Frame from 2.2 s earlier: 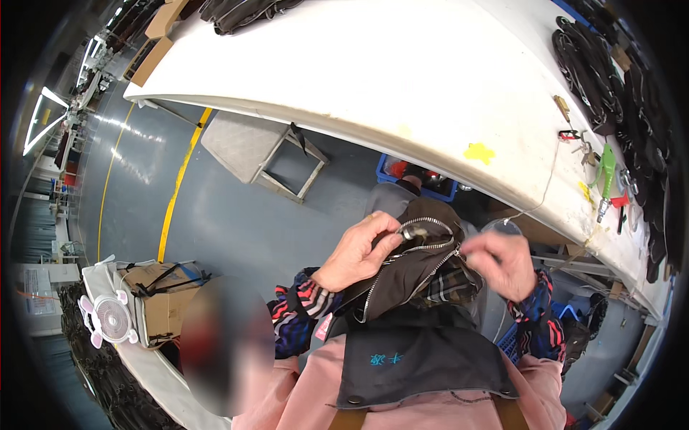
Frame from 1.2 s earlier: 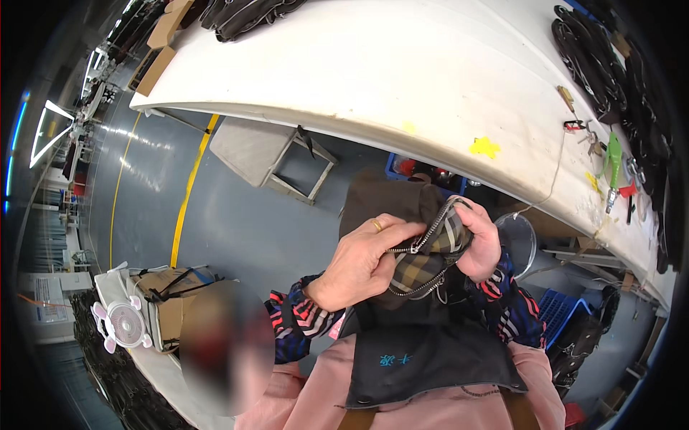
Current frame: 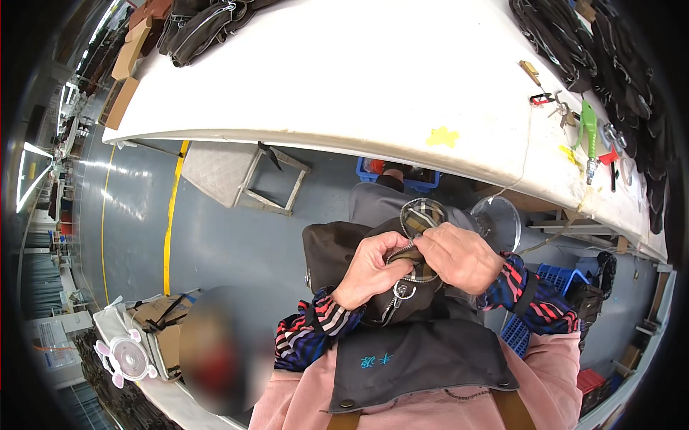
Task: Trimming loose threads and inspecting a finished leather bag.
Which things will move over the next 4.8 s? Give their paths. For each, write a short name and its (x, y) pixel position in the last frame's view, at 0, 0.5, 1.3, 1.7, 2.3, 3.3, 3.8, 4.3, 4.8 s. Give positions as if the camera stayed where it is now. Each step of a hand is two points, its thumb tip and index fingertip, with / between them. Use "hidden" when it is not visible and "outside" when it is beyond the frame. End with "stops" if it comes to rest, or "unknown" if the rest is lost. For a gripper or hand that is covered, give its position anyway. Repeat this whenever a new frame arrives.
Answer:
dark brown zippered bag with plaid lining: (388, 267) (383, 248) (384, 244) (366, 228) (322, 228) (372, 271) (377, 268) (375, 271) (383, 262)
left hand: (409, 267)/(416, 254) (377, 249)/(384, 227) (384, 225)/(388, 205) (356, 196)/(356, 178) (305, 233)/(286, 184) (345, 271)/(357, 226) (344, 270)/(369, 235) (344, 271)/(369, 230) (327, 271)/(350, 230)
right hand: (432, 255)/(422, 241) (537, 193)/(537, 188) (526, 198)/(526, 201) (389, 271)/(404, 253) (332, 263)/(346, 249) (378, 260)/(376, 250) (374, 259)/(371, 248) (383, 238)/(382, 233) (560, 197)/(559, 195)

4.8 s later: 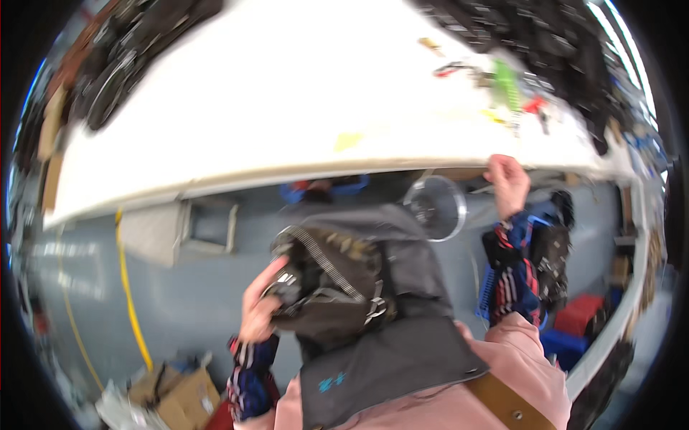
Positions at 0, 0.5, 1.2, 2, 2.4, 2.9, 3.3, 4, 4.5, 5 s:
dark brown zippered bag with plaid lining: (328, 282) (324, 282) (306, 293) (198, 263) (270, 272) (275, 273) (277, 272) (275, 265) (280, 271) (285, 265)
left hand: (277, 308)/(285, 261) (275, 309)/(273, 257) (265, 295)/(267, 238) (185, 312)/(176, 273) (238, 274)/(264, 276) (266, 290)/(283, 279) (266, 285)/(292, 263) (248, 301)/(266, 271) (249, 327)/(265, 337) (297, 295)/(293, 258)
right hand: (494, 160)/(492, 158) (513, 162)/(512, 157) (291, 264)/(272, 234) (296, 349)/(288, 327) (304, 272)/(312, 268) (322, 276)/(330, 277) (325, 268)/(331, 275) (329, 285)/(333, 288) (348, 273)/(346, 269) (359, 297)/(361, 294)

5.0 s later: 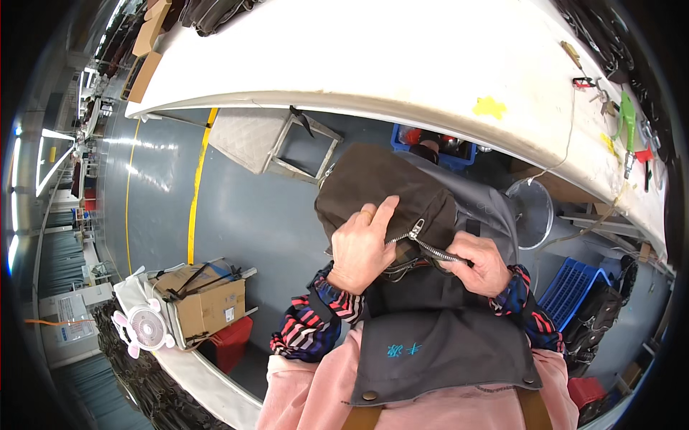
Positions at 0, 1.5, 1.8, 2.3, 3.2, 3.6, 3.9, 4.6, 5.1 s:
dark brown zippered bag with plaid lining: (385, 204) (371, 204) (378, 198) (382, 197) (352, 194) (342, 214) (357, 211) (364, 198) (358, 194)
red and black thread snips: (584, 83) (584, 83) (584, 83) (584, 83) (584, 83) (584, 83) (555, 109) (455, 187) (428, 216)
left hand: (383, 239)/(396, 199) (399, 261)/(408, 260) (409, 262)/(417, 257) (423, 267)/(421, 268) (329, 252)/(334, 238) (331, 248)/(337, 254) (384, 243)/(383, 254) (391, 232)/(395, 243) (391, 232)/(396, 242)
right hand: (444, 263)/(447, 261) (452, 217)/(448, 204) (426, 262)/(427, 251) (439, 254)/(440, 248) (373, 255)/(368, 224) (539, 75)/(534, 70) (576, 75)/(583, 80) (473, 201)/(469, 176) (429, 226)/(434, 205)

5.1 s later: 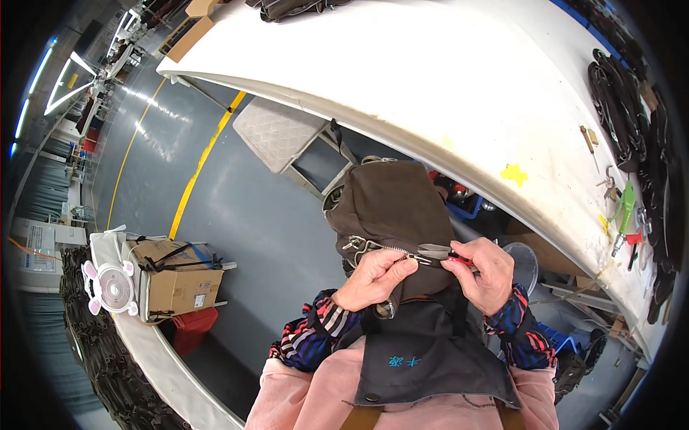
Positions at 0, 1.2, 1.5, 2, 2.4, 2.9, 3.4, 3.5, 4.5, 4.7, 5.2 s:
dark brown zippered bag with plaid lining: (390, 220) (389, 222) (396, 222) (394, 221) (393, 221) (393, 219) (394, 221) (397, 222) (380, 258) (385, 263) (390, 257)
red and black thread snips: (447, 255) (486, 226) (602, 169) (451, 250) (448, 252) (446, 253) (477, 233) (499, 227) (446, 279) (457, 287) (469, 279)
left hand: (412, 262)/(411, 272) (409, 262)/(405, 274) (410, 260)/(404, 277) (413, 266)/(416, 274) (416, 265)/(411, 276) (421, 266)/(408, 278) (416, 266)/(405, 277) (415, 266)/(407, 277) (386, 283)/(401, 277) (396, 299)/(412, 295) (370, 310)/(393, 311)
right hand: (446, 264)/(456, 246) (490, 230)/(499, 220) (597, 181)/(600, 173) (457, 258)/(467, 243) (459, 259)/(465, 245) (463, 257)/(467, 249) (474, 240)/(488, 227) (492, 234)/(503, 222) (430, 280)/(421, 274) (438, 289)/(431, 284) (448, 294)/(451, 269)

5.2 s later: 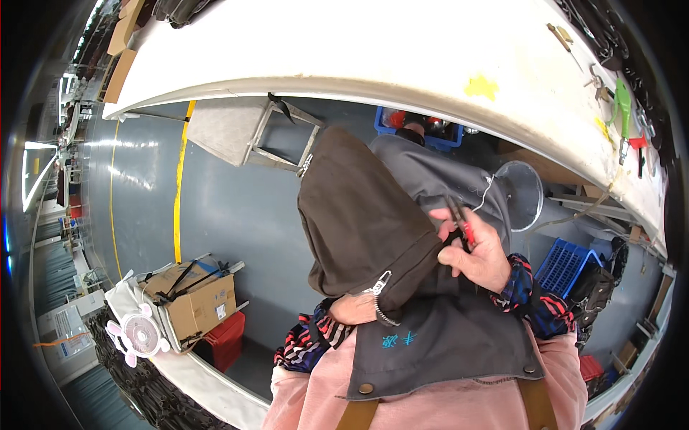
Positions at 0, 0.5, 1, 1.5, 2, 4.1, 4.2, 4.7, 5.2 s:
dark brown zippered bag with plaid lining: (366, 220) (367, 209) (363, 215) (369, 218) (378, 216) stops
red and black thread snips: (461, 224) (461, 234) (448, 253) (445, 250) (450, 240) (495, 226) (493, 228) (454, 257) (478, 237)
left hand: (364, 282)/(390, 275) (368, 276)/(400, 274) (381, 312)/(402, 299) (399, 274)/(397, 255) (421, 273)/(424, 269) (441, 253)/(433, 247) (442, 251)/(434, 249) (442, 263)/(437, 248) (439, 255)/(437, 254)
right hand: (439, 249)/(437, 217) (440, 248)/(432, 224) (426, 262)/(426, 258) (426, 254)/(430, 249) (435, 251)/(438, 256) (463, 255)/(464, 255) (466, 244)/(464, 241) (457, 252)/(451, 241) (477, 250)/(475, 232)

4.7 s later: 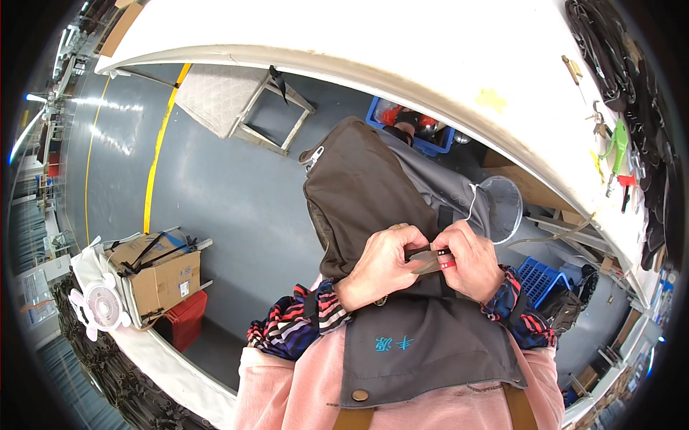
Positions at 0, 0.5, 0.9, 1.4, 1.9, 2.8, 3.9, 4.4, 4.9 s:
dark brown zippered bag with plaid lining: (368, 202) (368, 203) (373, 193) (387, 188) (386, 186) hidden (388, 186) stops
red and black thread snips: (439, 259) (466, 242) (467, 240) (453, 238) (451, 237) (451, 234) (467, 233) (521, 190) (468, 231)
left hand: (426, 263)/(422, 248) (424, 255)/(423, 254) (423, 233)/(425, 226) (428, 231)/(427, 222) (429, 231)/(429, 222) unknown
right hand: (442, 255)/(439, 243) (463, 254)/(463, 237) (462, 253)/(473, 237) (451, 251)/(463, 243) (450, 250)/(461, 243) (451, 247)/(462, 241) (455, 235)/(467, 221) (509, 187)/(506, 195) (472, 239)/(482, 228)

